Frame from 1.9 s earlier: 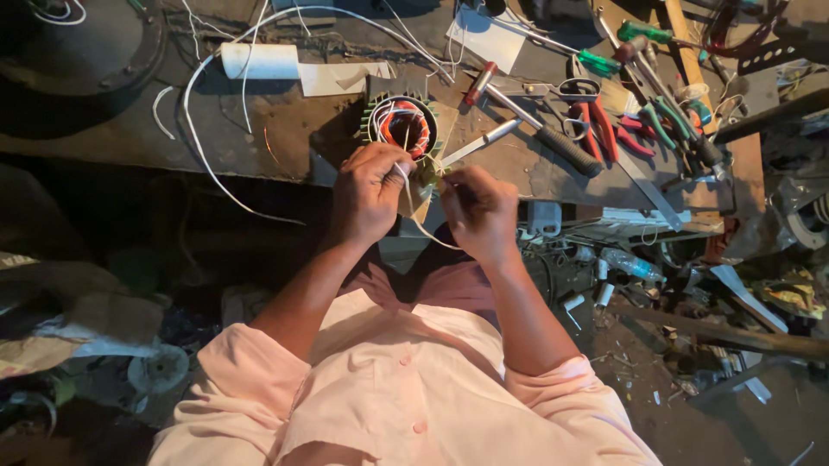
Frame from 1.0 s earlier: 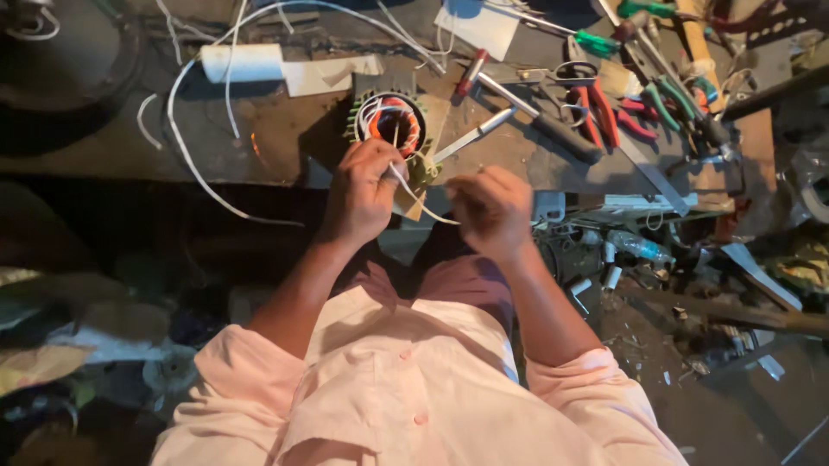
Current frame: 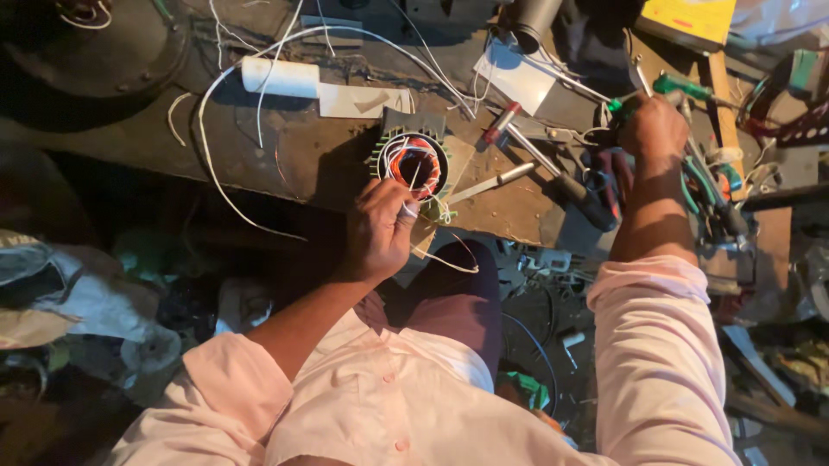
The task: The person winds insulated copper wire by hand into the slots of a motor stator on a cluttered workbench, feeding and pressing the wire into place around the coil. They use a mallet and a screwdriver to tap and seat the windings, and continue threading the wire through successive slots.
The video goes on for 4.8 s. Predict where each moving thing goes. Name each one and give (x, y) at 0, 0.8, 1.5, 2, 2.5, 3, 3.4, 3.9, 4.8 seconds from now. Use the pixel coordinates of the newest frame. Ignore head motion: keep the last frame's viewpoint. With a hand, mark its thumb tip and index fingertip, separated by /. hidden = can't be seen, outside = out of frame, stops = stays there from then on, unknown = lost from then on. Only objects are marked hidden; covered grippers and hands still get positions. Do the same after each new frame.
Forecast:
long screwdriver with translucent green handle: (604, 100) (727, 255) (572, 179) (575, 158) (532, 151) (518, 131) (436, 128) (485, 85) (496, 147)
white lacing cord with wire needle: (438, 259) (426, 282) (428, 278) (425, 276) (428, 276) (429, 275) (425, 271) (426, 275) (429, 250)
right hand: (631, 113)/(626, 100) outside/(815, 250) (678, 195)/(605, 162) (725, 143)/(644, 125) (647, 142)/(570, 128) (609, 101)/(537, 114) (521, 45)/(487, 73) (516, 109)/(526, 66) (444, 236)/(444, 234)

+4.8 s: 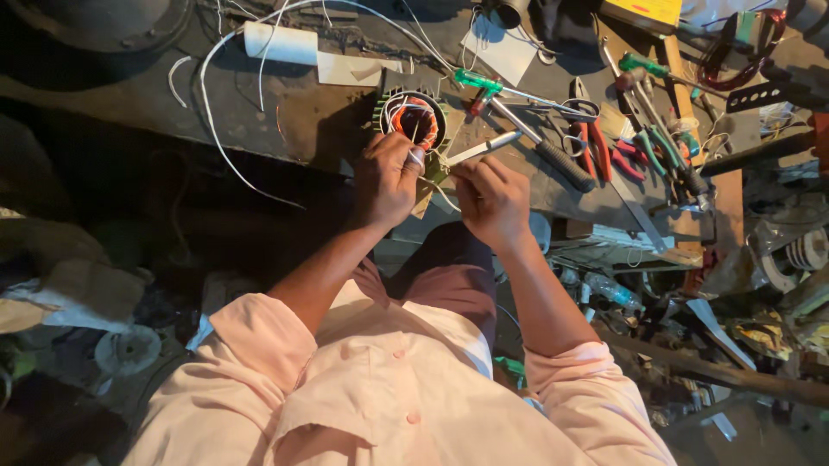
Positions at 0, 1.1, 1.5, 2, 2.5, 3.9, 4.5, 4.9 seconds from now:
green finned motor stator with copper windings: (412, 123) (410, 119) (411, 118) (406, 116) (404, 119) (409, 120) (418, 122) (413, 144)
white lacing cord with wire needle: (440, 192) (436, 203) (429, 166) (424, 161) (422, 152) (412, 137) (437, 104) (435, 97)
left hand: (421, 151)/(416, 163) (423, 149)/(414, 161) (425, 153)/(414, 162) (419, 156)/(410, 164) (422, 153)/(414, 162) (419, 151)/(412, 165) (424, 119)/(414, 121) (445, 53)/(438, 83)
right hand: (455, 176)/(456, 172) (475, 157)/(466, 146) (457, 102)/(452, 96) (441, 120)/(436, 98) (437, 104)/(432, 97) (426, 88)/(429, 82) (451, 117)/(455, 84) (498, 161)/(478, 126)

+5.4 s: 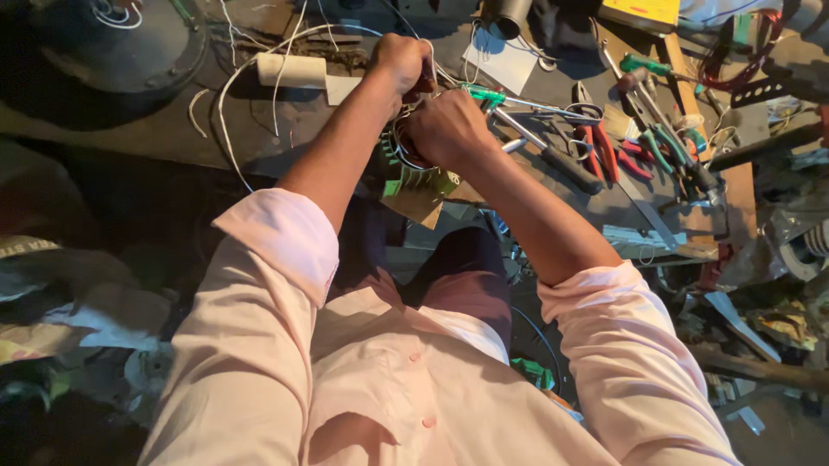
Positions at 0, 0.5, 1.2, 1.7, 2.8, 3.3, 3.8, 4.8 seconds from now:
white lacing cord with wire needle: (431, 71) (427, 102) (419, 149) (419, 150) (416, 159) (418, 161) (420, 162) (413, 182)
left hand: (430, 50)/(435, 66) (430, 45)/(427, 74) (438, 49)/(439, 76) (417, 90)/(414, 86) (421, 114)/(418, 106) (406, 129)/(408, 118) (402, 138)/(411, 124) (410, 119)/(421, 118)
right hand: (423, 131)/(429, 135) (462, 234)/(463, 222) (434, 106)/(431, 99) (432, 98)/(438, 102) (436, 98)/(440, 102) (429, 94)/(437, 101) (418, 102)/(427, 107) (422, 140)/(436, 143)

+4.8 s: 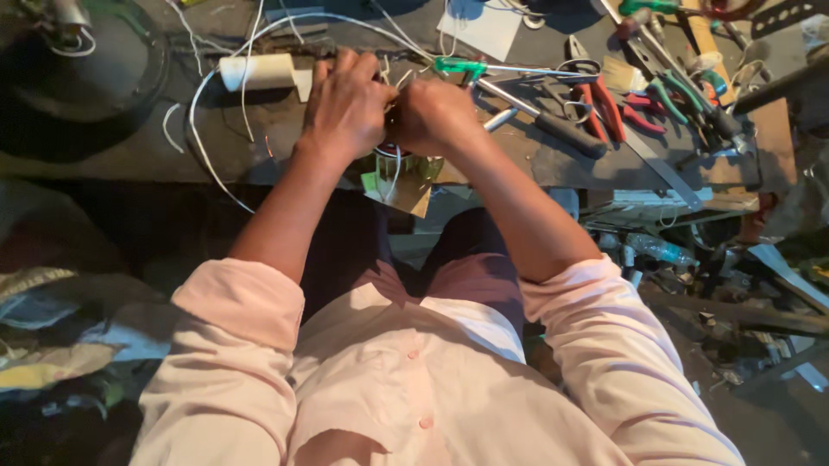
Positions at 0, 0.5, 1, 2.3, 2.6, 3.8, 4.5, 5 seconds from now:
green finned motor stator with copper windings: (399, 149) (404, 137) (403, 135) (395, 124) (395, 120) (396, 128) (405, 136) (408, 145)
white lacing cord with wire needle: (395, 168) (385, 206) (387, 174) (372, 172) (382, 181) (390, 188) stops
left hand: (380, 102)/(393, 99) (394, 109)/(394, 97) (390, 107)/(390, 94) (374, 140)/(379, 132) (383, 161)/(388, 141) (375, 100)/(370, 97) (393, 98)/(388, 102) (393, 111)/(384, 112)
right hand: (399, 123)/(415, 124) (398, 264)/(399, 261) (352, 226)/(359, 230) (407, 198)/(424, 158) (386, 217)/(382, 196) (388, 238)/(379, 238) stops

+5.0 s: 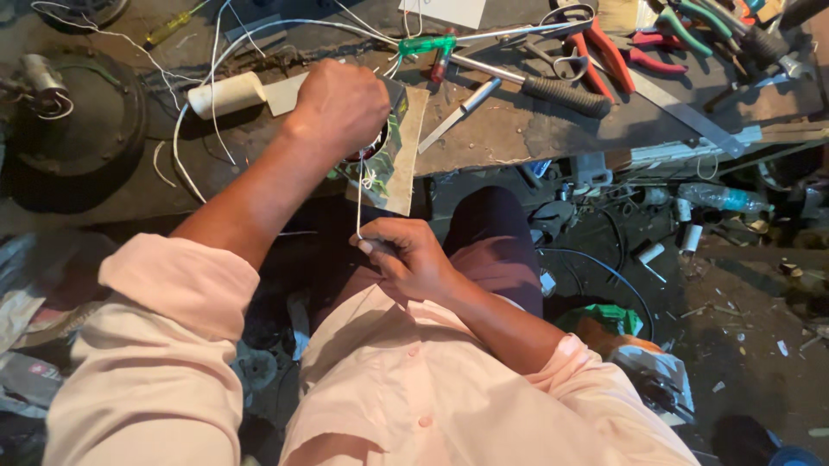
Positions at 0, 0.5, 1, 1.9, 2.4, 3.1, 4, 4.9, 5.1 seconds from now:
green finned motor stator with copper windings: (380, 142) (376, 142) (363, 132) (363, 127) (364, 128) (355, 128) (355, 128) (361, 130) (364, 130)

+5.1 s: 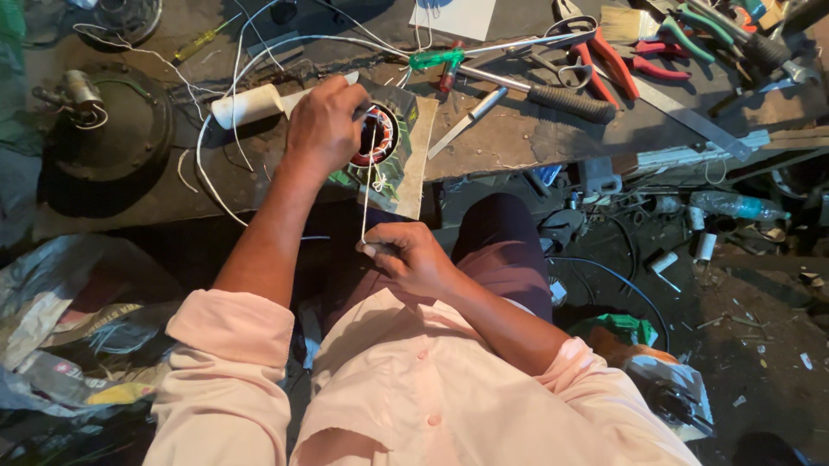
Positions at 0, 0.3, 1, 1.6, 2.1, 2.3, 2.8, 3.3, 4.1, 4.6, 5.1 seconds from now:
white lacing cord with wire needle: (368, 197) (367, 194) (413, 196) (478, 156) (410, 206) (405, 208) (400, 208) (403, 179) (388, 179) stops
left hand: (360, 116)/(361, 104) (357, 116)/(362, 102) (372, 153)/(373, 153) (379, 168)/(382, 159) (378, 164)/(383, 154) (378, 165)/(382, 153) (383, 160)/(382, 159) (379, 167)/(381, 155) (375, 177)/(379, 164) stops
right hand: (370, 252)/(366, 247) (371, 249)/(364, 249) (454, 237)/(453, 223) (697, 240)/(697, 207) (428, 147)/(425, 143) (423, 163)/(414, 156) (415, 181)/(399, 165) (418, 86)/(406, 79) (396, 117)/(378, 97) (389, 108)/(382, 101) (377, 91)/(375, 95)

